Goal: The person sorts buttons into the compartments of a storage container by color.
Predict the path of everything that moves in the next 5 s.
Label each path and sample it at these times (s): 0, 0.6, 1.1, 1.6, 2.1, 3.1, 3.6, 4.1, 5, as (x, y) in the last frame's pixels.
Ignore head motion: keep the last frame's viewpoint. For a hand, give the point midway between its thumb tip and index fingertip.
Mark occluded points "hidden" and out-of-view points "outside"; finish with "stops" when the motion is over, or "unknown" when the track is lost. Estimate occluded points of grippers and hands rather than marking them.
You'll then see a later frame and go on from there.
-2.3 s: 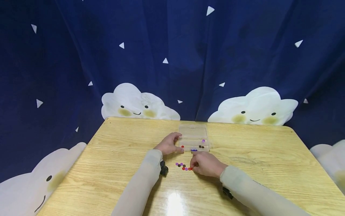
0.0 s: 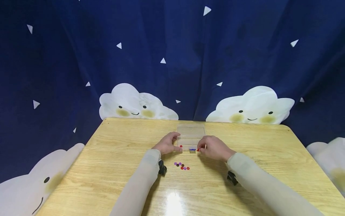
red button: (198, 150) (204, 144) (202, 141) (194, 141) (189, 142) (184, 144) (183, 144) (184, 145) (186, 146)
right hand: (201, 150) (206, 144) (204, 142) (196, 141) (190, 143) (186, 144) (186, 144) (187, 145) (192, 146)

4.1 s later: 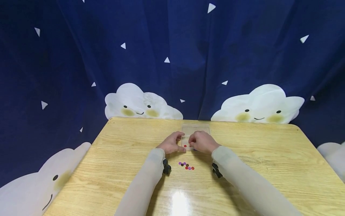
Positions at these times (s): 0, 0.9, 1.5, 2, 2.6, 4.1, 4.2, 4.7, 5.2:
right hand: (192, 144) (196, 146) (194, 155) (189, 161) (193, 167) (194, 169) (194, 169) (193, 167) (195, 157)

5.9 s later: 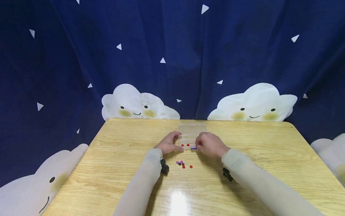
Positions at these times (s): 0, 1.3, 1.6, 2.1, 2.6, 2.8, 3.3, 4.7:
purple button: (196, 148) (202, 138) (202, 138) (202, 139) (201, 141) (201, 141) (200, 144) (200, 144)
right hand: (200, 147) (204, 137) (203, 136) (203, 138) (202, 140) (202, 140) (202, 140) (191, 158)

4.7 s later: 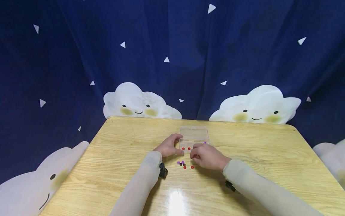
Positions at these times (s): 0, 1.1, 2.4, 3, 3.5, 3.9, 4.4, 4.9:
red button: (192, 167) (192, 167) (192, 167) (191, 166) (192, 159) (192, 155) (197, 148) (198, 146)
right hand: (193, 159) (193, 167) (193, 168) (193, 166) (193, 159) (194, 155) (198, 148) (201, 146)

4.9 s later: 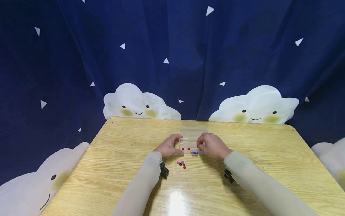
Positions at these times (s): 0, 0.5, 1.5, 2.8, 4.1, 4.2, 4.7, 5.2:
red button: (198, 146) (198, 143) (193, 143) (187, 147) hidden hidden hidden hidden
right hand: (200, 146) (200, 144) (194, 142) (189, 146) (187, 147) (188, 147) (189, 150) (186, 156)

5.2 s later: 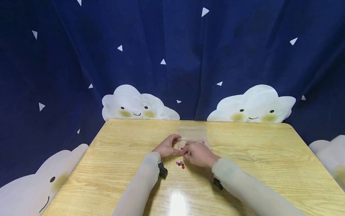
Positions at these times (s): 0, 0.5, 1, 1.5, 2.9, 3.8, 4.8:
right hand: (184, 156) (185, 160) (186, 164) (186, 162) (185, 167) stops

